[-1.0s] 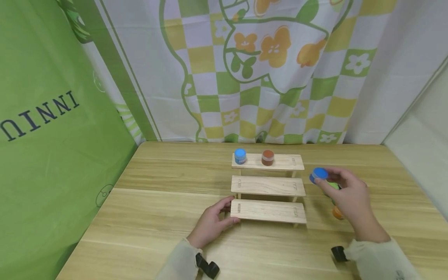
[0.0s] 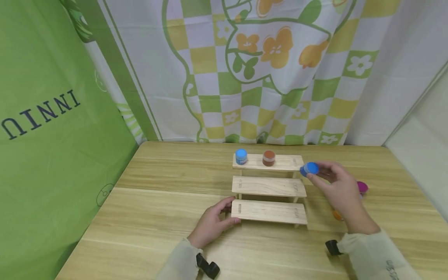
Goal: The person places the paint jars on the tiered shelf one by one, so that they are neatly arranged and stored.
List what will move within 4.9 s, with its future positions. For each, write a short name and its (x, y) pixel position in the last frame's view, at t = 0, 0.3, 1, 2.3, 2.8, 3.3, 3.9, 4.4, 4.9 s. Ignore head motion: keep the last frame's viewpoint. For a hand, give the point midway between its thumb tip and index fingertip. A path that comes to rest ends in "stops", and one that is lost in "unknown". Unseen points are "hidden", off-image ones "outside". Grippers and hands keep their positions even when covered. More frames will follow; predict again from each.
dark blue paint jar: (309, 170) (307, 167) (302, 163) (297, 159) stops
right hand: (312, 169) (310, 165) (304, 160) (299, 155) (299, 156) (299, 156) (306, 161) (318, 168) (326, 170)

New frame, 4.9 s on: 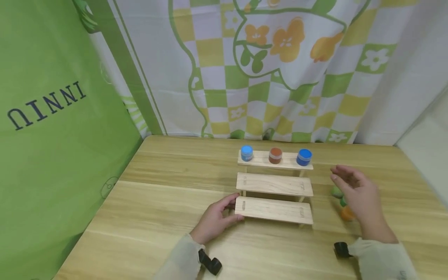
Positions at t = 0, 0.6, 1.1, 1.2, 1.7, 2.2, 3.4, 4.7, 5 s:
magenta paint jar: (371, 188) (371, 188) (371, 188) (371, 188) (371, 188) (370, 188) (372, 186) (364, 172) (358, 171)
right hand: (334, 170) (356, 172) (369, 175) (369, 176) (373, 181) (370, 184) (373, 180) (368, 169) (362, 168)

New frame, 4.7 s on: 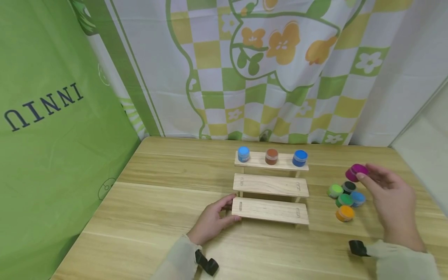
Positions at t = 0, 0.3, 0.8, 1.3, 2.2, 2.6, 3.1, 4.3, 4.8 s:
magenta paint jar: (357, 173) (351, 171) (339, 172) (320, 177) (294, 186) (289, 188) (286, 188) (272, 187) (266, 185)
right hand: (362, 169) (357, 168) (342, 170) (324, 173) (298, 183) (293, 185) (290, 184) (277, 186) (270, 184)

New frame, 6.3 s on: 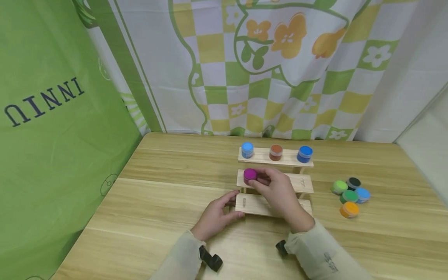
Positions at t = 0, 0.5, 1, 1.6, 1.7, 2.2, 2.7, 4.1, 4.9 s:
right hand: (253, 176) (251, 175) (253, 176) (253, 176) (254, 176) (268, 183) (283, 183) (349, 172) (368, 179)

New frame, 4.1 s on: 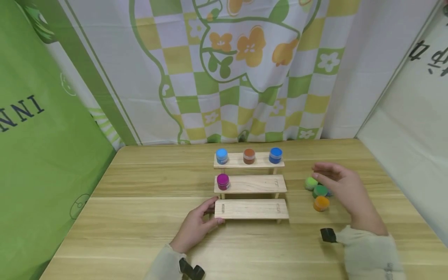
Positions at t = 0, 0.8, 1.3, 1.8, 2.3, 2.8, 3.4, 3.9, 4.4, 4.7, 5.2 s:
light blue paint jar: (330, 188) (330, 188) (330, 188) (331, 188) (332, 188) (333, 183) (323, 176) (315, 174) (300, 177) (292, 180) (276, 185)
right hand: (315, 169) (333, 174) (331, 178) (329, 183) (330, 182) (333, 176) (323, 170) (315, 170) (301, 174) (292, 177) (278, 182)

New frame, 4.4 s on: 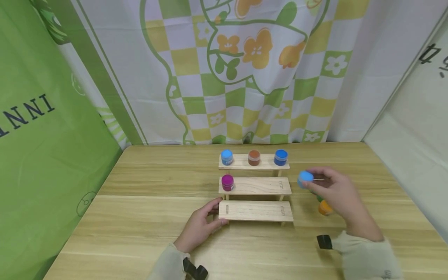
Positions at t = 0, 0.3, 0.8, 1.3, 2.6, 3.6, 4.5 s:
light blue paint jar: (305, 180) (297, 183) (281, 187) (273, 188) (258, 183) stops
right hand: (306, 177) (297, 179) (283, 185) (275, 186) (261, 183) (261, 183) (279, 177)

